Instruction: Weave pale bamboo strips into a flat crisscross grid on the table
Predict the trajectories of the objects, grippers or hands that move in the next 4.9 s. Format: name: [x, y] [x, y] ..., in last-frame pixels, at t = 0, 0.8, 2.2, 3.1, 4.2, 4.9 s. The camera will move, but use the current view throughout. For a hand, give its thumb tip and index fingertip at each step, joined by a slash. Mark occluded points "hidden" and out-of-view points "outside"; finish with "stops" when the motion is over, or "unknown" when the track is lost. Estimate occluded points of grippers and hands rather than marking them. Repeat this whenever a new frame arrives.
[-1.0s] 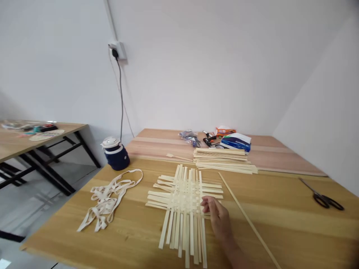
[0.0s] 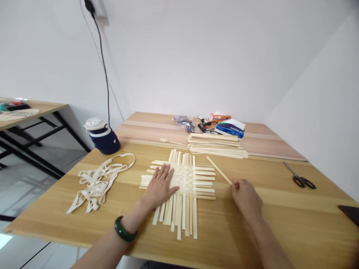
left hand: [179, 186]/[174, 169] [185, 175]/[182, 163] [184, 175]/[181, 164] [178, 180]/[171, 163] stops
right hand: [236, 184]/[234, 187] [190, 174]/[189, 165] [187, 174]/[190, 164] [190, 174]/[190, 164] stops

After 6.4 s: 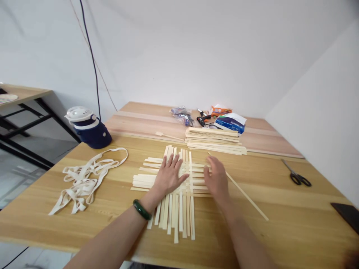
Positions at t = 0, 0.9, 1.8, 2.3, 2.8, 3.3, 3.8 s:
left hand: [188, 174]/[182, 160] [185, 173]/[180, 157] [184, 176]/[181, 163] [181, 177]/[179, 163] stops
right hand: [207, 166]/[206, 158] [223, 176]/[228, 170] [193, 170]/[189, 164] [218, 163]/[228, 149] [228, 166]/[232, 156] [222, 173]/[219, 171] [225, 171]/[221, 171]

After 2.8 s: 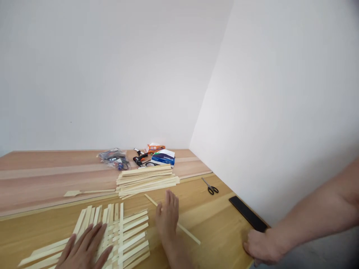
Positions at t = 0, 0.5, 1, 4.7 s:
left hand: [105, 250]/[106, 228] [107, 249]/[105, 226] [107, 247]/[106, 225] [113, 247]/[107, 225]
right hand: [163, 202]/[165, 190] [160, 212]/[157, 211] [163, 208]/[159, 211] unknown

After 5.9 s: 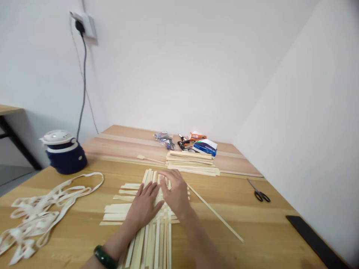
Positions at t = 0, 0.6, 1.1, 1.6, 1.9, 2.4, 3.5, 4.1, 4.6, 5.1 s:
single long bamboo strip: [213, 210] [210, 216] [212, 197] [217, 202] [216, 203] [213, 206] stops
left hand: [161, 200]/[161, 186] [162, 200]/[160, 186] [160, 200]/[159, 186] [161, 200]/[160, 186] [162, 200]/[159, 186] [161, 200]/[159, 186] [160, 199]/[159, 185] [160, 199]/[160, 184] [160, 199]/[160, 184] [154, 193]/[153, 182]
right hand: [166, 177]/[160, 175] [196, 193]/[192, 192] [201, 186]/[196, 180] [203, 192]/[200, 190] [202, 191]/[201, 191] [204, 189]/[202, 191] [166, 190]/[162, 186] stops

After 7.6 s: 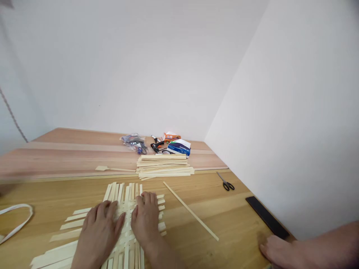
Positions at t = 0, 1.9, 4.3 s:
left hand: [122, 214]/[118, 205] [128, 265]/[134, 256] unknown
right hand: [136, 210]/[134, 202] [111, 248]/[95, 247] [145, 220]/[136, 211]

